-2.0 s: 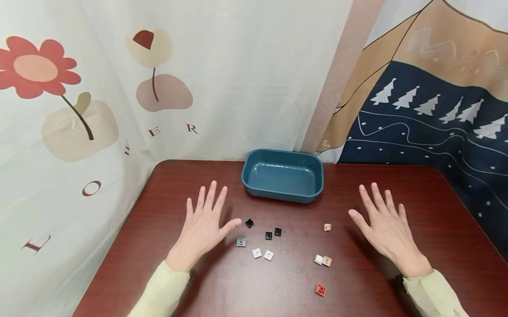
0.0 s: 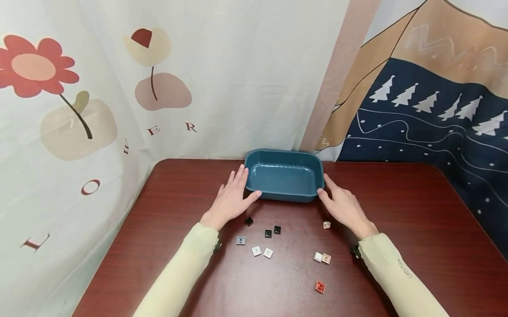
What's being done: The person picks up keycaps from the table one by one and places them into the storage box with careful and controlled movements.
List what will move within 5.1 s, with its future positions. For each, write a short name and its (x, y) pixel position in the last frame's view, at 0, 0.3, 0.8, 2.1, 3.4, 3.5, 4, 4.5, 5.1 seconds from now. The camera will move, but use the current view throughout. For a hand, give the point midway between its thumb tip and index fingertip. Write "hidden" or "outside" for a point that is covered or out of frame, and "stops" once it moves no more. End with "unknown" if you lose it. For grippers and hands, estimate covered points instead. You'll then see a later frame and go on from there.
small cream keycap: (326, 225) (326, 225) (326, 225) hidden (327, 206) (325, 201) (310, 184) (303, 179) (296, 184)
right hand: (316, 181) (318, 182) (325, 184) (318, 224) (319, 207) (317, 202) (302, 185) (295, 178) (292, 181)

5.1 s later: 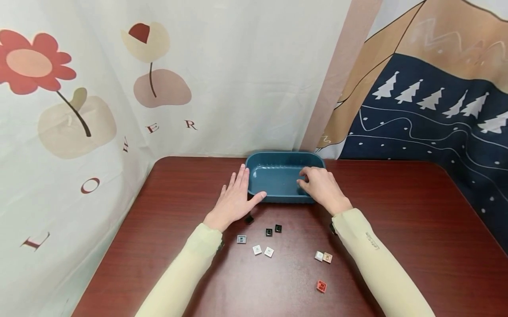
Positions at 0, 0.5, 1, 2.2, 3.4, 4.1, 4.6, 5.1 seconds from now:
white keycap: (318, 256) (318, 256) (318, 256) (318, 256) (318, 241) (320, 198) (317, 184) (309, 177)
right hand: (293, 179) (294, 179) (297, 199) (301, 256) (309, 244) (313, 200) (309, 186) (300, 178)

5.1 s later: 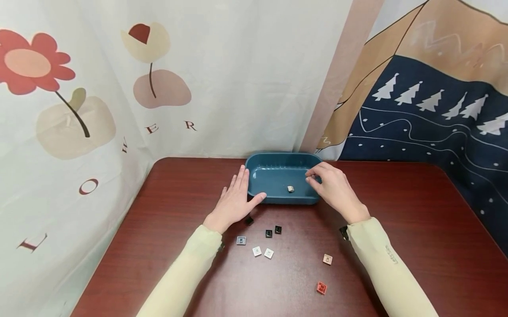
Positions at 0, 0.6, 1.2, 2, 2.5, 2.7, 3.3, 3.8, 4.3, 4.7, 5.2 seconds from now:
white keycap: (309, 179) (303, 183) (298, 188) stops
right hand: (300, 179) (293, 185) (294, 181) (297, 208) (301, 232) (301, 241) (305, 259) (312, 265) (315, 265) (315, 262) (312, 253)

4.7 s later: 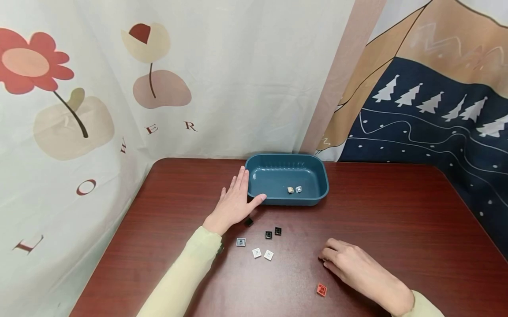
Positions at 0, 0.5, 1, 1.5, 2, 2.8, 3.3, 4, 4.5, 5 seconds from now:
tan keycap: hidden hidden (318, 239) (310, 222) (303, 201) (295, 183) (287, 182) (286, 185) stops
right hand: (315, 264) (313, 255) (308, 243) (301, 227) (293, 206) (286, 185) (278, 182) (276, 182) (276, 192) (278, 211)

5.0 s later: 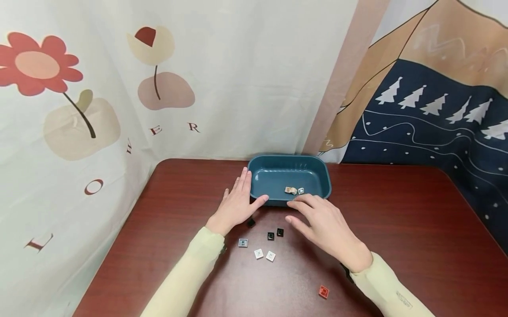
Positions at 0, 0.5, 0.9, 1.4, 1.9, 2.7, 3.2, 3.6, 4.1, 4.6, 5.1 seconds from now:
red keycap: (324, 291) (324, 291) (324, 291) (324, 291) (324, 291) (320, 285) (322, 280) (321, 261) (326, 229) (322, 205) (318, 187)
right hand: (280, 213) (289, 235) (294, 253) (294, 289) (302, 298) (307, 292) (311, 285) (310, 266) (314, 232) (310, 208) (306, 190)

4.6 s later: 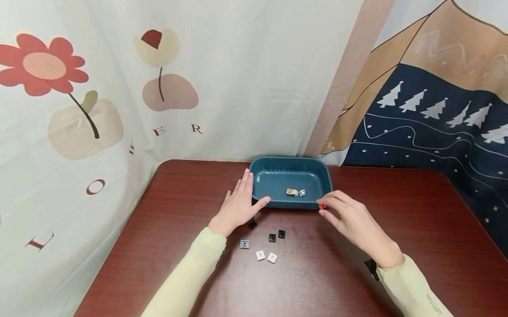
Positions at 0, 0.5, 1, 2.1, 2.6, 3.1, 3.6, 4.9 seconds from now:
red keycap: (324, 207) (320, 189) (313, 180) hidden hidden (303, 182) stops
right hand: (312, 210) (308, 192) (302, 182) (296, 178) (295, 177) (305, 173) (308, 188) (266, 237)

